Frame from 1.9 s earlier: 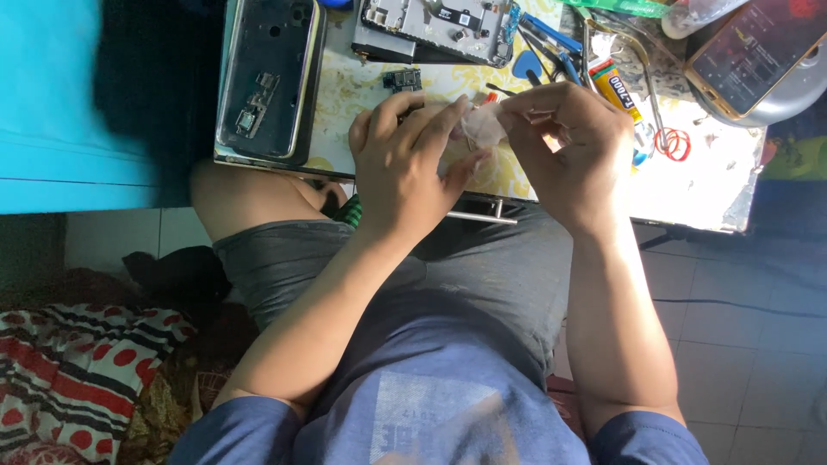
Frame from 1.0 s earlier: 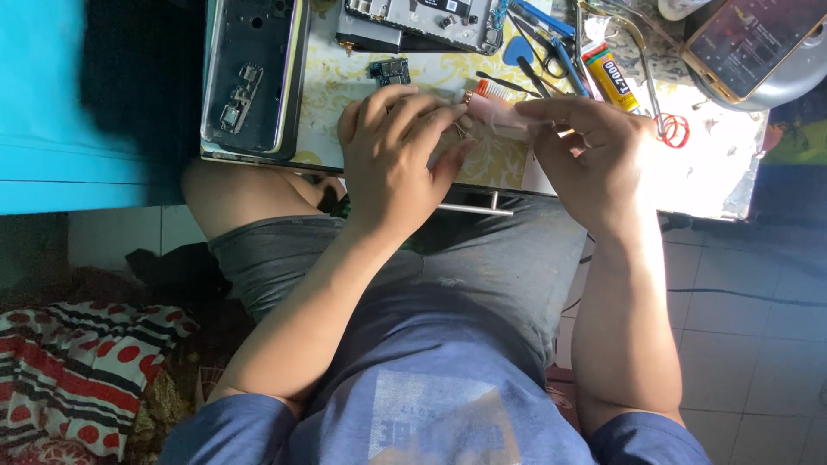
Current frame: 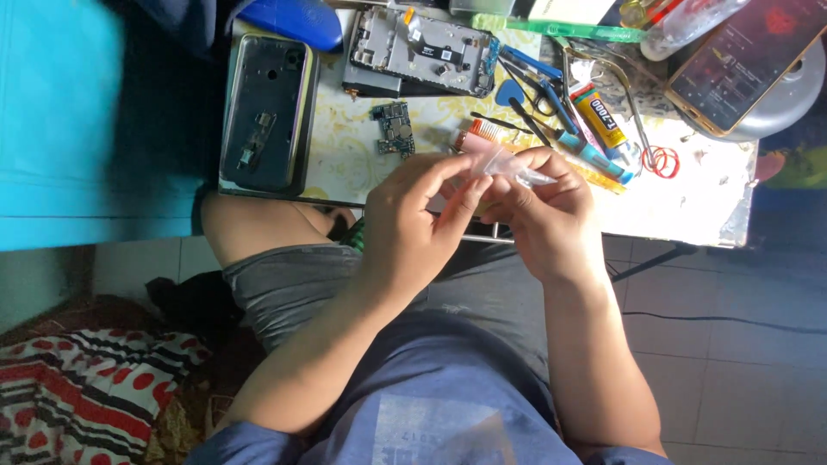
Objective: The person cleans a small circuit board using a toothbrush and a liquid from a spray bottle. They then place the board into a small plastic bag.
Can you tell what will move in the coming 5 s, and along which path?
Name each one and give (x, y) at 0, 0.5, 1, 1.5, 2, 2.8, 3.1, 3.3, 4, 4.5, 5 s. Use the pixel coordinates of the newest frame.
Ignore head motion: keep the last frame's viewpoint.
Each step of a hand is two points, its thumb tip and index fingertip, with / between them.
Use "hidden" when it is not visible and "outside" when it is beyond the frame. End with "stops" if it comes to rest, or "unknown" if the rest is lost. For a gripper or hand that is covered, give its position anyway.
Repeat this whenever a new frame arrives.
small clear plastic bag: (507, 165) (522, 173) (516, 189) (518, 188) (523, 203) (530, 193) (594, 177) (621, 188) (551, 198) (350, 219) (357, 229)
left hand: (485, 181)/(475, 160) (503, 177)/(496, 166) (491, 174)/(491, 163) (491, 183)/(502, 170) (510, 205)/(505, 191) (514, 193)/(499, 194) (489, 181)/(484, 177) (493, 194)/(486, 198) (457, 248)/(470, 206) (364, 221)/(379, 212) (375, 229)/(377, 208)
right hand: (498, 178)/(507, 172) (507, 188)/(517, 181) (494, 205)/(513, 187) (499, 199)/(520, 194) (500, 203)/(521, 190) (513, 204)/(541, 179) (599, 188)/(613, 179) (626, 199)/(644, 203) (544, 219)/(558, 226) (508, 184)/(513, 179) (496, 189)/(508, 183)

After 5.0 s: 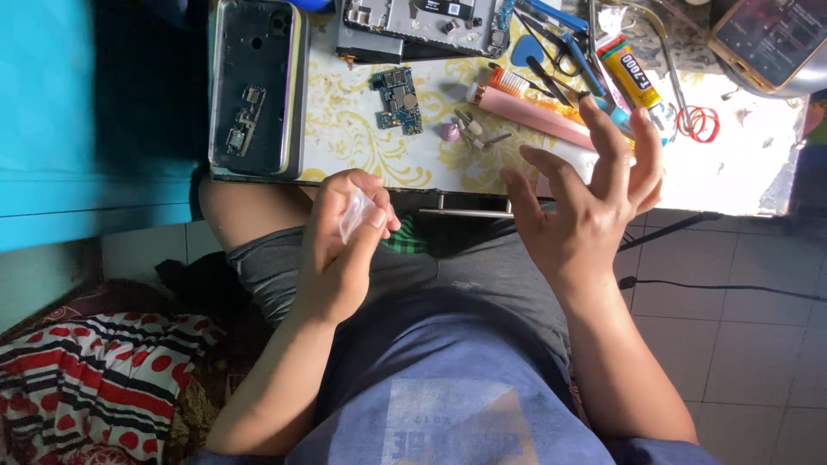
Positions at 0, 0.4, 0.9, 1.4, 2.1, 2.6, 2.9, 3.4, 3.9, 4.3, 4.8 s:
small clear plastic bag: (358, 214) (379, 215) (390, 214) (411, 162) (417, 206) (438, 224) (437, 209) (425, 208) (471, 204) (494, 190) (473, 182)
white disc grinding bit: (474, 129) (474, 129) (474, 129) (487, 148) (510, 179) (512, 200) (498, 199) (505, 192) (515, 184) (515, 182) hidden
left hand: (378, 213)/(379, 190) (400, 225)/(410, 185) (418, 201)/(418, 205) (450, 148)/(428, 155) (497, 201)/(458, 200) (521, 211)/(476, 217) (500, 209)/(472, 205) (445, 230)/(448, 194) (503, 234)/(480, 175) (526, 213)/(502, 170) (512, 204)/(479, 160)
right hand: (510, 163)/(524, 155) (487, 143)/(490, 149) (553, 152)/(557, 169) (474, 144)/(489, 150) (523, 195)/(508, 193) (521, 209)/(509, 205) (502, 220)/(518, 195) (504, 205)/(508, 181) (520, 193)/(536, 180) (528, 185)/(543, 172) (509, 179)/(512, 170)

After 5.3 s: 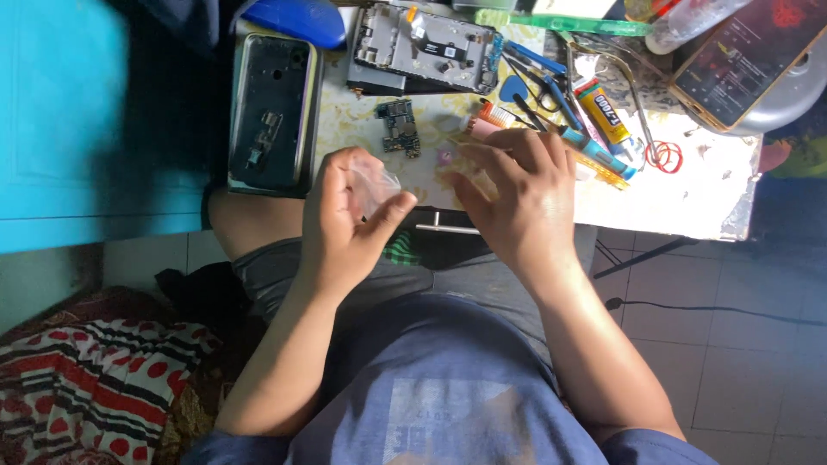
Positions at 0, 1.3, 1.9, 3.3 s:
small clear plastic bag: (371, 185) (433, 227) (441, 226) (438, 219)
pink grinding stone bit: (446, 155) (513, 183) hidden hidden
thin metal rotary bit: (486, 163) (486, 163) (486, 163) (490, 198)
left hand: (409, 200)/(374, 165) (467, 233)/(454, 194) (473, 237)/(465, 200) (472, 229)/(460, 184)
right hand: (454, 167)/(465, 152) (520, 201)/(519, 172) (488, 215)/(463, 212) (501, 202)/(503, 152)

